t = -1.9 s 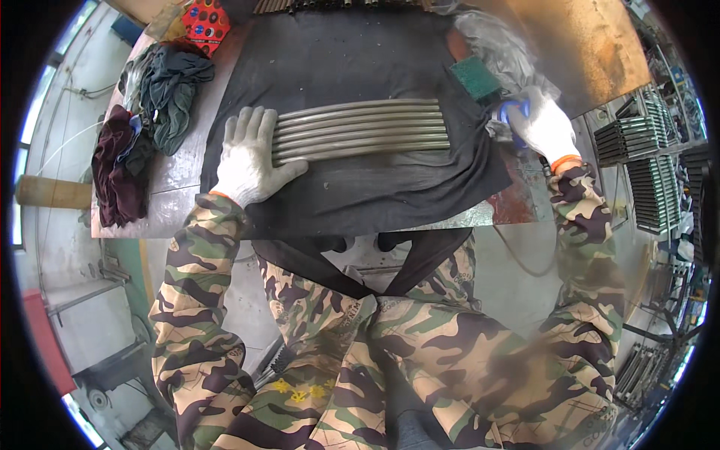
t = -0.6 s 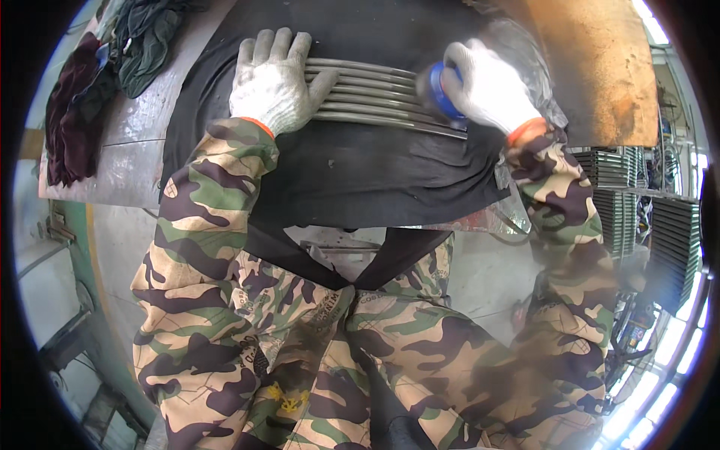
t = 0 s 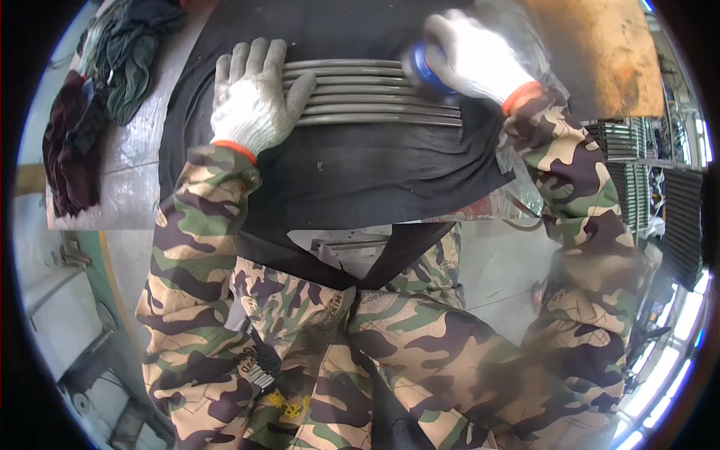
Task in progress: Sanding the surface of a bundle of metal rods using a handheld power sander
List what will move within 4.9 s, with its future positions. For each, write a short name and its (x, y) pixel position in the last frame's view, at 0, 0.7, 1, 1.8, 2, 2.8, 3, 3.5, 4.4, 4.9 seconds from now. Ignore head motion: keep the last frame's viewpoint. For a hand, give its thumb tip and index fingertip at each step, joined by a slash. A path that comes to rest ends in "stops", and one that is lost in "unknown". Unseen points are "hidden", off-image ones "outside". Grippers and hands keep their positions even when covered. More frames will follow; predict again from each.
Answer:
blue handheld power sander: (428, 67) (432, 93) (426, 92) (465, 49) (459, 53) (440, 99) (428, 90) (427, 81) (374, 82) (366, 108)
bundle of metal rods: (353, 92) (344, 91) (346, 84) (382, 65) (376, 68) (350, 92) (348, 93) (350, 99) (340, 97) (335, 104)
left hand: (307, 78)/(281, 40) (301, 72)/(277, 36) (303, 61)/(277, 27) (323, 47)/(293, 14) (308, 45)/(282, 17) (316, 69)/(285, 47) (304, 67)/(271, 41) (307, 78)/(278, 46) (307, 71)/(284, 45) (300, 84)/(283, 50)
right hand: (432, 49)/(429, 38) (438, 68)/(434, 53) (433, 68)/(432, 54) (474, 37)/(472, 23) (472, 44)/(470, 36) (438, 83)/(432, 62) (426, 72)/(427, 58) (427, 68)/(428, 54) (379, 66)/(380, 51) (368, 79)/(368, 60)

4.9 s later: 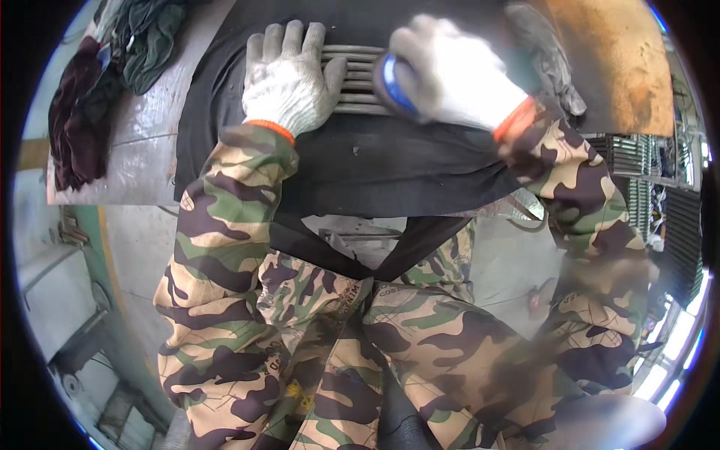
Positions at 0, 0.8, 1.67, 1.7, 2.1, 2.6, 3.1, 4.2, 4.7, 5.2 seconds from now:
blue handheld power sander: (398, 84) (449, 65) (451, 83) (446, 80) (436, 102) (408, 64) (390, 85) (419, 69) (412, 71) (402, 90)
bundle of metal rods: (366, 80) (373, 78) (379, 90) (371, 88) (368, 88) (364, 82) (356, 77) (379, 88) (370, 88) (363, 86)
left hand: (333, 57)/(318, 23) (321, 55)/(306, 20) (332, 81)/(323, 42) (327, 81)/(318, 41) (322, 87)/(312, 41) (322, 67)/(307, 33) (329, 60)/(326, 29) (327, 59)/(323, 43) (323, 60)/(318, 37) (325, 56)/(313, 23)
right hand: (404, 57)/(403, 40) (453, 51)/(462, 45) (460, 73)/(455, 57) (457, 77)/(453, 60) (456, 91)/(449, 68) (408, 56)/(416, 45) (396, 58)/(409, 51) (413, 51)/(423, 46) (415, 58)/(419, 43) (410, 65)/(420, 53)

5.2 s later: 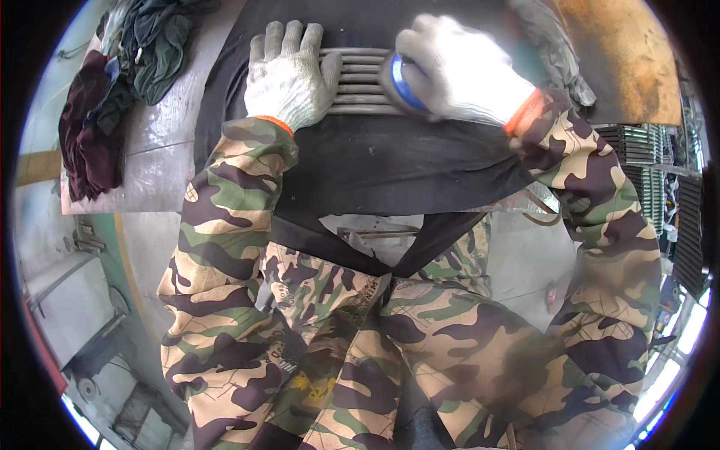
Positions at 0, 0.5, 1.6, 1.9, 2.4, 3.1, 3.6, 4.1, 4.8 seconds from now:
blue handheld power sander: (407, 82) (453, 72) (414, 105) (402, 109) (410, 61) (457, 76) (466, 99) (459, 95) (429, 98)
bundle of metal rods: (369, 81) (375, 85) (366, 87) (364, 87) (374, 79) (377, 84) (381, 81) (379, 85) (376, 94)
right hand: (413, 57)/(422, 45) (457, 61)/(455, 45) (419, 93)/(417, 73) (410, 90)/(406, 73) (408, 53)/(408, 37) (461, 69)/(461, 58) (470, 90)/(467, 72) (465, 81)/(462, 62) (434, 80)/(436, 69)

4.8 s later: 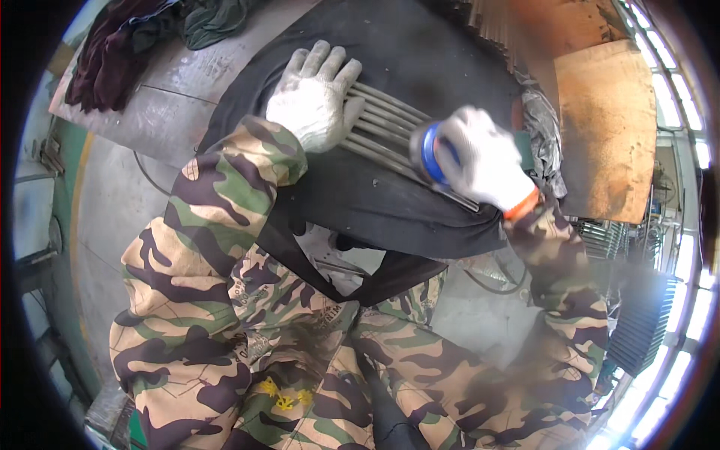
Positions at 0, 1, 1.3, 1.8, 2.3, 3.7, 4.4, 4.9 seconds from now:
blue handheld power sander: (435, 153) (415, 131) (426, 128) (426, 92) (414, 104) (477, 130) (475, 139) (469, 129)
bundle of metal rods: (389, 133) (386, 110) (392, 110) (400, 105) (392, 112) (389, 112) stops
left hand: (353, 97)/(354, 58) (365, 79)/(364, 57) (377, 69)/(368, 57) (380, 47)/(364, 17) (375, 55)/(362, 25) (351, 50)/(343, 18) (339, 51)/(339, 24) (347, 53)/(342, 25)
right hand: (446, 140)/(450, 131) (423, 110)/(427, 99) (433, 105)/(437, 96) (429, 74)/(435, 67) (419, 82)/(425, 72) (483, 120)/(487, 111) (484, 130)/(492, 127) (477, 122)/(484, 114)

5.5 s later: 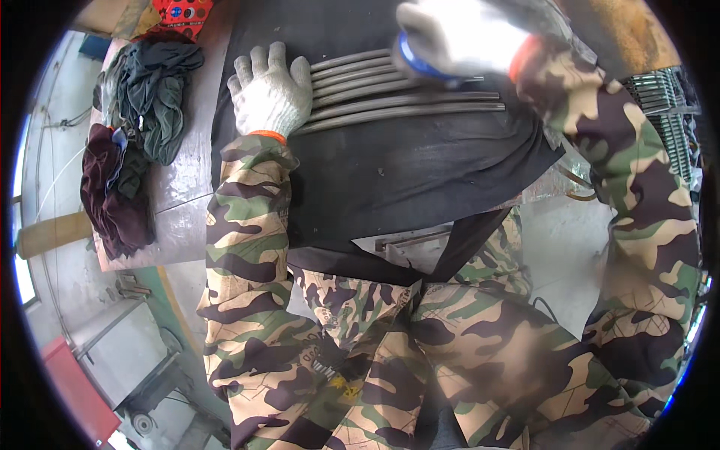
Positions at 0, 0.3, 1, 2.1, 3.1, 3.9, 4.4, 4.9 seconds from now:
blue handheld power sander: (419, 57) (388, 69) (366, 60) (395, 72) (460, 67) (406, 88) (380, 68) (418, 71)
bundle of metal rods: (367, 88) (360, 89) (363, 96) (371, 98) (375, 98) (380, 102) (380, 108) (389, 94)
left hand: (300, 62)/(279, 45) (299, 61)/(280, 45) (303, 72)/(286, 48) (309, 76)/(294, 51) (299, 88)/(286, 61) (320, 95)/(311, 62) (325, 98)/(314, 67) (329, 74)/(310, 47)
right hand: (417, 42)/(421, 28) (394, 53)/(397, 38) (358, 41)/(365, 31) (394, 44)/(400, 32) (466, 53)/(468, 41) (407, 70)/(399, 53) (375, 53)/(382, 40) (412, 50)/(419, 38)

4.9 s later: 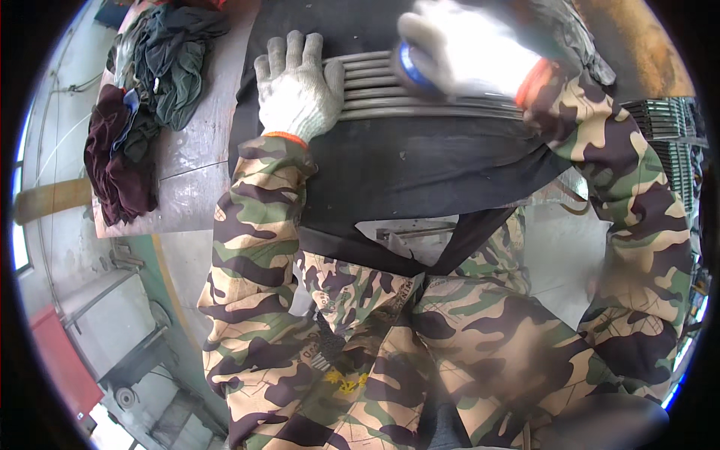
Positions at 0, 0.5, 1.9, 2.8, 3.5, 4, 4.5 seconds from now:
blue handheld power sander: (417, 65) (467, 68) (425, 60) (412, 65) (464, 67) (439, 78) (419, 68)
bundle of metal rods: (389, 85) (386, 88) (378, 97) (388, 102) stops
left hand: (330, 65)/(313, 37) (312, 69)/(295, 45) (318, 87)/(305, 61) (326, 79)/(310, 52) (322, 76)/(303, 50) (327, 70)/(308, 44) (331, 75)/(313, 48)
right hand: (413, 45)/(421, 32) (467, 52)/(466, 37) (428, 47)/(418, 30) (414, 46)/(423, 38) (465, 49)/(463, 35) (444, 63)/(434, 44) (421, 49)/(410, 36)

